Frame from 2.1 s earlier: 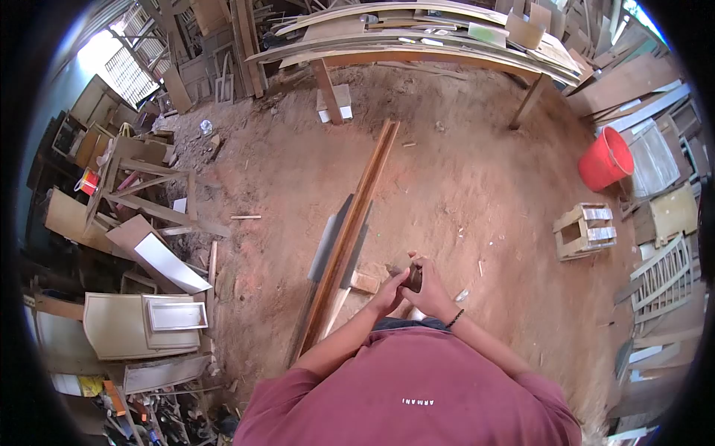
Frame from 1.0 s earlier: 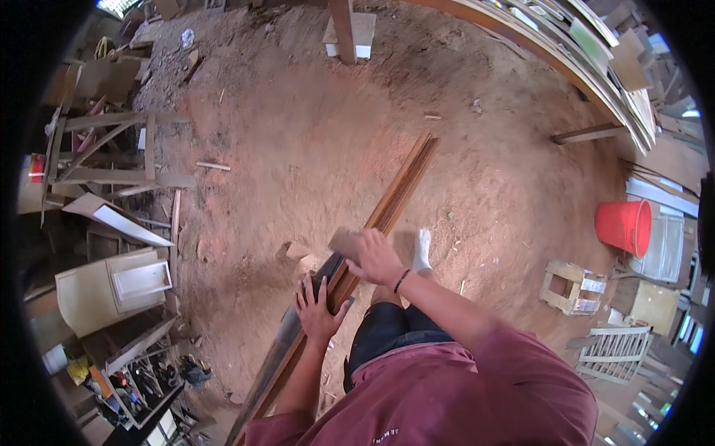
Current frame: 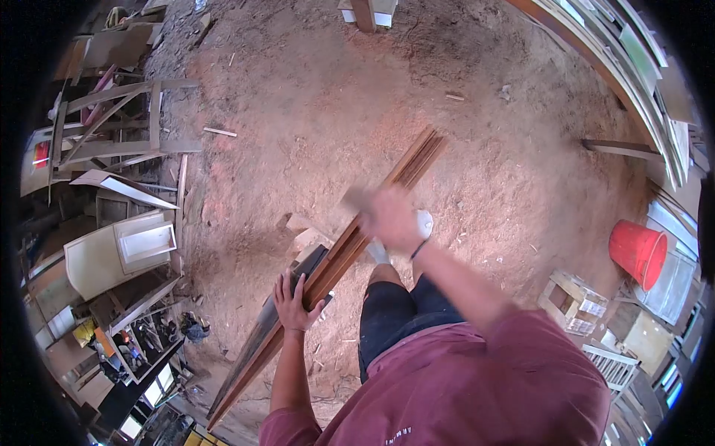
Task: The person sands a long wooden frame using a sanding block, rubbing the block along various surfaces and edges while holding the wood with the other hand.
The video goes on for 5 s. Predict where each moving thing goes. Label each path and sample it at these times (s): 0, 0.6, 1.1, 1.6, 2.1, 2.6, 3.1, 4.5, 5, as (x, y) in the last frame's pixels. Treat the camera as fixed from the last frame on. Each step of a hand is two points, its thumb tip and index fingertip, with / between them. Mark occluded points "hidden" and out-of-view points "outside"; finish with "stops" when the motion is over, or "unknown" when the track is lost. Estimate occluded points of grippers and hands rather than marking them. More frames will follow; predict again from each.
brown sanding block: (361, 201) (340, 248) (360, 232) (352, 260) (344, 249) (351, 234) (390, 189) (370, 222) (336, 260)
right hand: (373, 215)/(368, 197) (359, 250)/(355, 235) (376, 239)/(364, 226) (364, 270)/(355, 248) (362, 251)/(359, 232) (363, 244)/(359, 228) (394, 202)/(402, 177) (373, 236)/(380, 207) (343, 265)/(348, 240)

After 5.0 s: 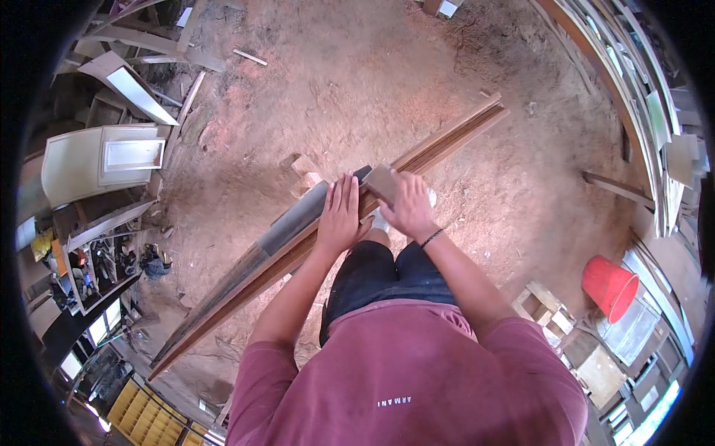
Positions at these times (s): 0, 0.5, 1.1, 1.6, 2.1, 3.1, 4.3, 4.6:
brown sanding block: (382, 184) (403, 166) (434, 145) (385, 177) (373, 202) (399, 171) (327, 223) (350, 197)
left hand: (373, 217)/(353, 177) (387, 203)/(362, 163) (401, 228)/(365, 166) (398, 224)/(358, 164) (394, 224)/(355, 167) (372, 243)/(321, 198) (339, 250)/(306, 215) (341, 254)/(306, 214)
right hand: (388, 192)/(402, 166) (399, 182)/(415, 156) (421, 162)/(438, 133) (387, 192)/(396, 165) (381, 216)/(385, 189) (393, 187)/(400, 162) (332, 232)/(337, 206) (346, 213)/(360, 192)

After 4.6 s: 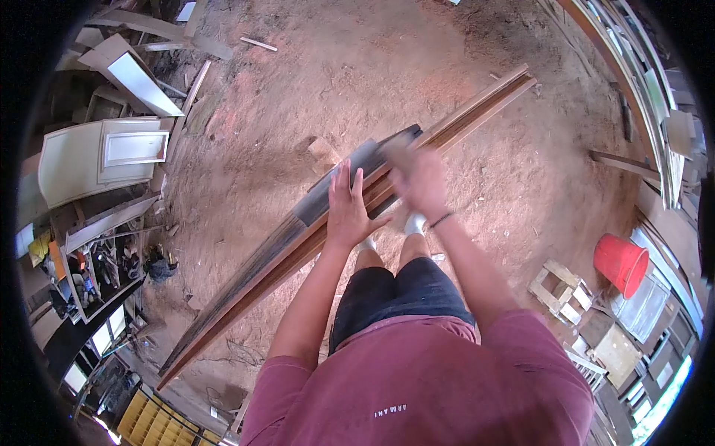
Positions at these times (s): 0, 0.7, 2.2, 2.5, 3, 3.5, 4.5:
brown sanding block: (399, 155) (467, 121) (394, 173) (465, 118) (407, 155) (366, 186) (305, 250)
left hand: (392, 217)/(359, 167) (391, 212)/(358, 166) (393, 217)/(354, 165) (395, 225)/(354, 169) (319, 258)/(289, 224) (316, 256)/(284, 222) (321, 267)/(287, 229)
right hand: (395, 172)/(410, 149) (458, 131)/(478, 119) (400, 193)/(402, 159) (453, 130)/(474, 117) (390, 171)/(412, 157) (348, 205)/(368, 188) (309, 264)/(306, 242)

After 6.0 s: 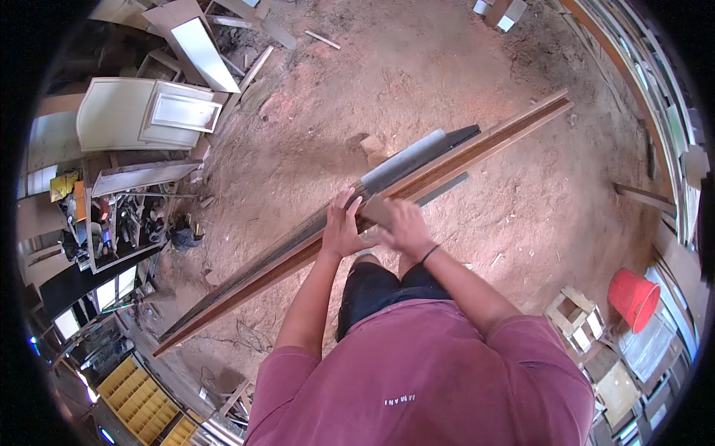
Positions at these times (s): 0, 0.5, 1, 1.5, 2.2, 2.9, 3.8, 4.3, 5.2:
brown sanding block: (379, 211) (372, 210) (388, 191) (394, 191) (305, 249) (367, 207) (342, 221) (313, 237) (292, 256)
left hand: (379, 238)/(358, 196) (376, 243)/(348, 198) (330, 255)/(309, 229) (331, 256)/(314, 235) (302, 273)/(285, 246) (289, 281)/(274, 261) (284, 283)/(269, 263) (265, 294)/(254, 272) (255, 301)/(242, 279)
right hand: (387, 223)/(394, 200) (378, 226)/(384, 201) (378, 211)/(397, 191) (370, 207)/(391, 193) (305, 264)/(314, 240) (361, 215)/(374, 205) (327, 236)/(341, 228) (305, 249)/(320, 238) (285, 271)/(294, 256)

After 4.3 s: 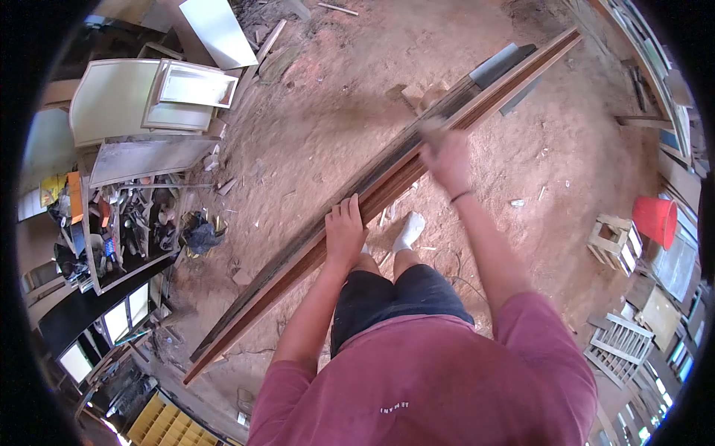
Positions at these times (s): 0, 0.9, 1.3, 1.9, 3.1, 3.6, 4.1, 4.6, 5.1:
brown sanding block: (433, 133) (408, 161) (420, 157) (367, 212) (430, 136) (366, 197) (319, 240) (317, 242) (335, 231)
left hand: (366, 228)/(354, 195) (350, 245)/(334, 212) (357, 235)/(337, 211) (361, 235)/(338, 213) (359, 235)/(340, 211) (320, 267)/(295, 240) (318, 272)/(300, 246) (321, 273)/(298, 246) (315, 272)/(295, 254)
right hand: (426, 149)/(441, 134) (399, 184)/(410, 163) (407, 172)/(426, 159) (364, 225)/(379, 199) (421, 148)/(442, 138) (358, 213)/(375, 194) (322, 255)/(328, 233) (322, 256)/(326, 229) (341, 248)/(346, 225)

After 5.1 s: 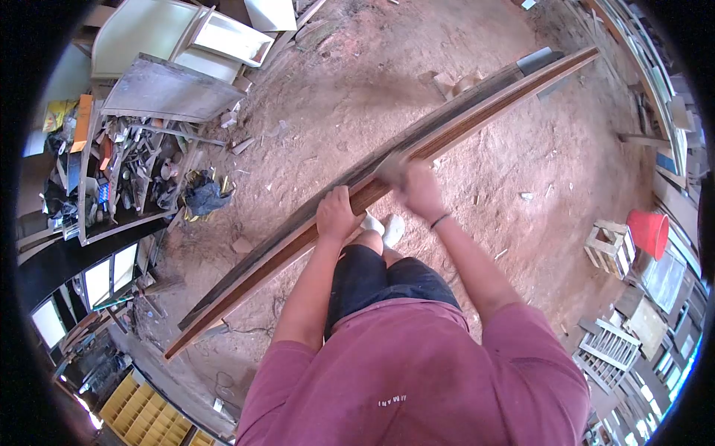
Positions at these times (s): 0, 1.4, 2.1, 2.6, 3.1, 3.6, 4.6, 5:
brown sanding block: (393, 171) (447, 122) (392, 161) (387, 172) (381, 177) (388, 174) (367, 170) (405, 150)
left hand: (363, 214)/(346, 191) (362, 214)/(343, 191) (311, 260)/(285, 232) (288, 269)/(270, 246) stops
right hand: (397, 189)/(405, 166) (439, 139)/(447, 121) (385, 173)/(400, 166) (378, 184)/(396, 173) (370, 193)/(386, 186) (372, 185)/(395, 173) (355, 186)/(363, 178) (398, 155)/(413, 156)

